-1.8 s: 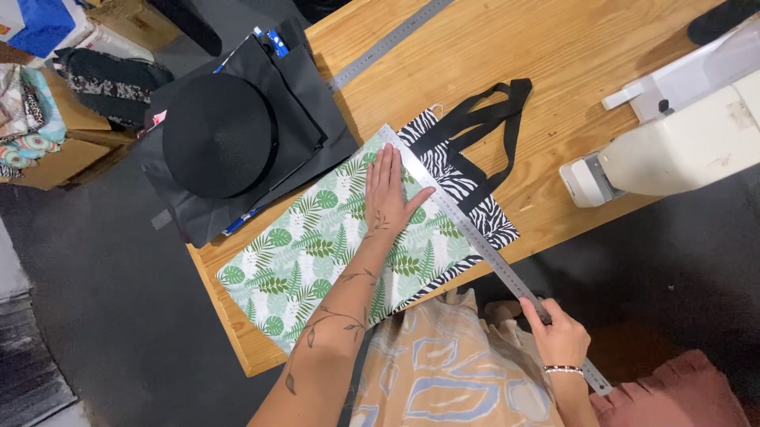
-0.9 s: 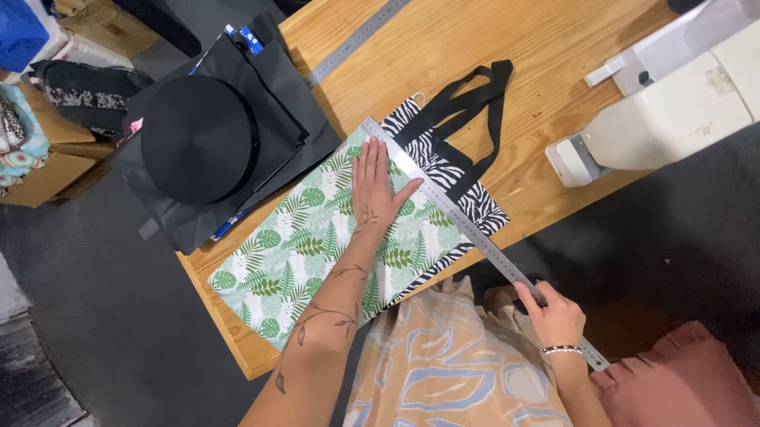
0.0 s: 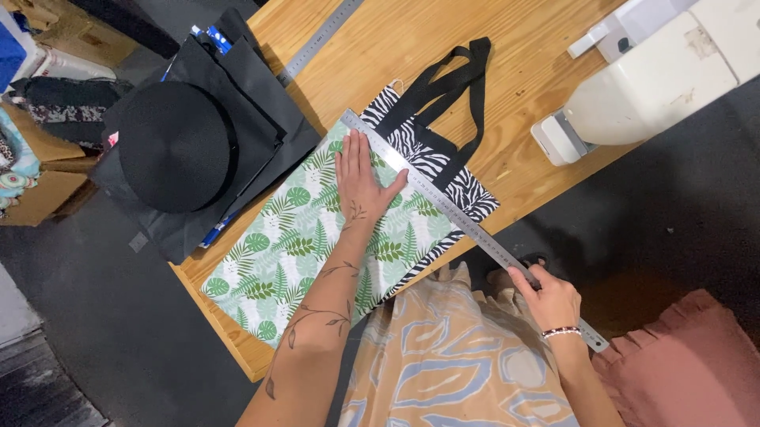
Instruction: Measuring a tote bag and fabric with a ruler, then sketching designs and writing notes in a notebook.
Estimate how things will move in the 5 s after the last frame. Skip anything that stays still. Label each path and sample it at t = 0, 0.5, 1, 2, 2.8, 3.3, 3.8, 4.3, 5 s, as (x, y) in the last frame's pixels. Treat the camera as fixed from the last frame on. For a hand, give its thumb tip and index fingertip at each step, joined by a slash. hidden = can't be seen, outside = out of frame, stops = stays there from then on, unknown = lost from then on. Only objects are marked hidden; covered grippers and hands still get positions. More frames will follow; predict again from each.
green leaf-print tote bag: (321, 237) (321, 237) (321, 237) (321, 237) (335, 262) (202, 398) outside outside outside
long steel ruler: (475, 231) (474, 231) (473, 230) (497, 80) (498, 122) stops
left hand: (408, 171)/(363, 134) (408, 172)/(363, 134) (408, 171)/(363, 134) (376, 155)/(347, 130) (266, 264)/(257, 251) outside outside outside outside
right hand: (511, 272)/(528, 282) (511, 272)/(525, 278) (511, 272)/(526, 279) (518, 188)/(526, 190) (415, 253)/(434, 213) (296, 382)/(296, 378) outside (3, 359)/(10, 345) outside

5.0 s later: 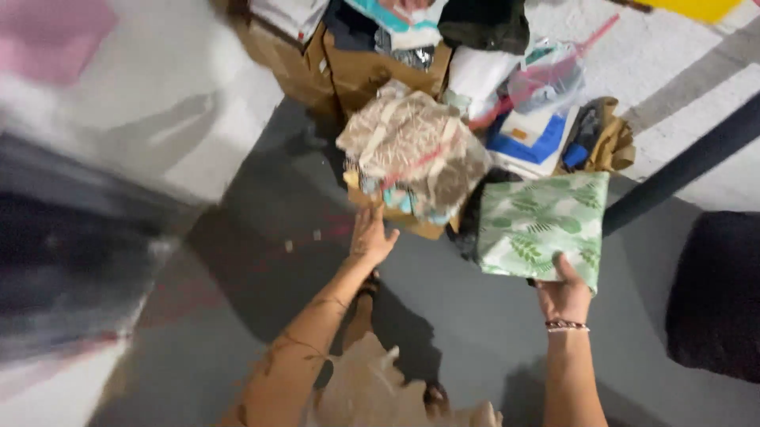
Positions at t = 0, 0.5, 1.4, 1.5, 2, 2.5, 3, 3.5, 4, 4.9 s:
green leaf-print tote bag: (541, 228) (477, 106) (423, 134) (423, 134) hidden hidden hidden hidden hidden hidden
red cord: (410, 168) (432, 125) (366, 224) (366, 224) hidden hidden hidden hidden hidden hidden
left hand: (398, 230)/(382, 200) (397, 173)/(390, 179) (442, 283)/(455, 248) (465, 362)/(491, 331) outside outside outside outside unknown
right hand: (558, 251)/(561, 243) (467, 153)/(476, 153) (496, 336)/(497, 334) (509, 395)/(511, 391) outside outside outside outside outside outside

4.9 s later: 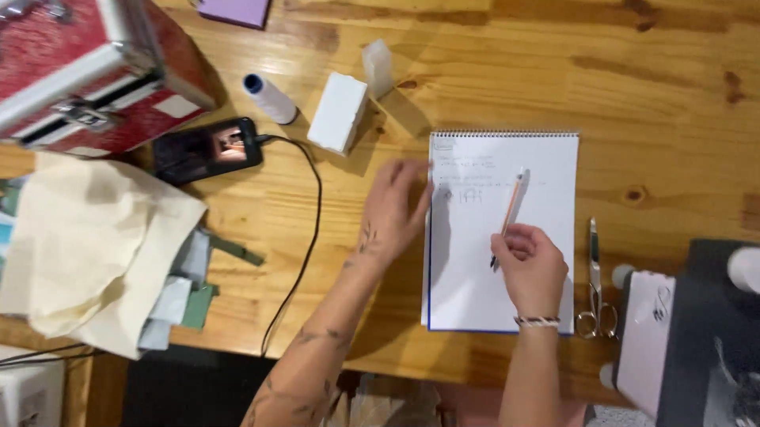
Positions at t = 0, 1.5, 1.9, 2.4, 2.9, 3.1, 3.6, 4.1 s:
orange ballpoint pen: (509, 218) (472, 214) (475, 214) (486, 215) (472, 214) (471, 213) (470, 214) (476, 214)
left hand: (432, 188)/(432, 166) (443, 178)/(458, 120) (441, 177)/(456, 119) (441, 175)/(448, 114) stops
right hand: (495, 239)/(508, 232) (451, 222)/(452, 221) (453, 222)/(453, 220) (472, 224)/(475, 227) (454, 224)/(453, 221) stops

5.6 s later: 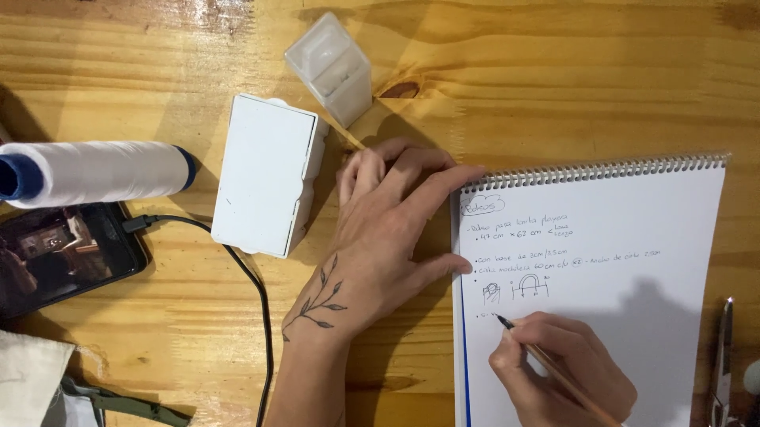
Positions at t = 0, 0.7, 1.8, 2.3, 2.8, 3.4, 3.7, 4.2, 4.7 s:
orange ballpoint pen: (558, 372) (559, 376) (584, 377) (598, 377) (598, 374) (601, 378) (603, 378) (606, 375) (611, 375)
right hand: (506, 336)/(509, 340) (504, 331)/(499, 334) (527, 330)/(531, 332) (532, 332)/(540, 333) (533, 330)/(539, 331) (538, 330)/(543, 332) (544, 326)/(550, 328) (543, 330)/(550, 333) (549, 329)/(557, 331)

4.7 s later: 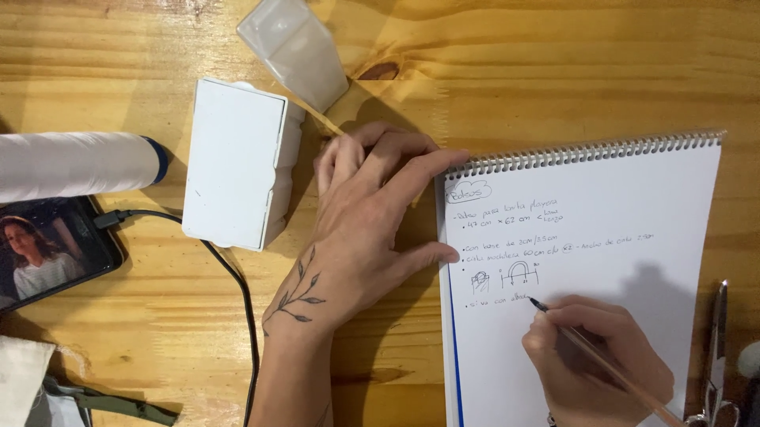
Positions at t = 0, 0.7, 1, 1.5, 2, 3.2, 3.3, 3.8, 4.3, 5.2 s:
orange ballpoint pen: (603, 362) (615, 360) (617, 362) (694, 322) (684, 363) (687, 372) (672, 380) (677, 375) stops
left hand: (458, 257)/(464, 158) (458, 257)/(464, 158) (458, 257)/(463, 158) (485, 259)/(465, 155) (517, 257)/(478, 152) (533, 273)/(500, 150) stops
right hand: (541, 317)/(549, 319) (544, 315)/(555, 318) (551, 315)/(558, 317) (618, 302)/(649, 311) (584, 317)/(610, 333) (576, 311)/(598, 319) (560, 310)/(576, 319) (560, 307)/(568, 311) (572, 308)/(595, 308) (571, 303)/(582, 308)

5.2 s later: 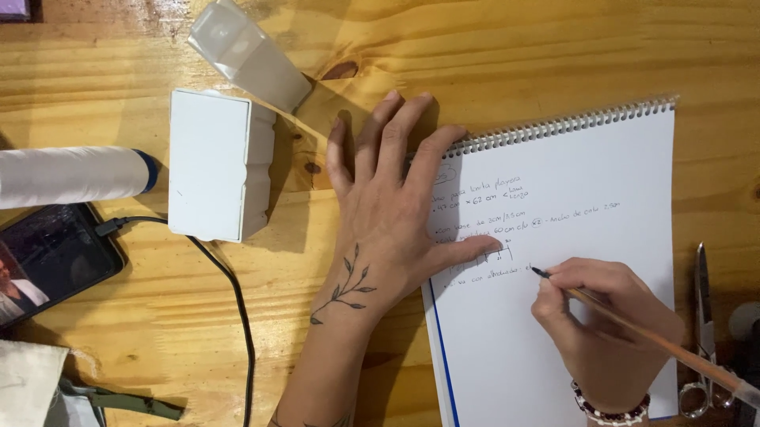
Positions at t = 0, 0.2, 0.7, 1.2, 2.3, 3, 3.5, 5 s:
orange ballpoint pen: (647, 334) (648, 333) (653, 330) (655, 330) (687, 315) (704, 341) (596, 324) hidden
left hand: (501, 248)/(459, 135) (501, 248)/(458, 134) (502, 247)/(459, 136) (503, 247)/(458, 133) (502, 247)/(458, 136) (508, 241)/(466, 139) outside outside
right hand: (546, 277)/(554, 279) (552, 278)/(557, 279) (553, 278)/(560, 276) (558, 274)/(567, 274) (608, 266)/(646, 277) (584, 274)/(597, 284) (550, 386)/(590, 322) outside

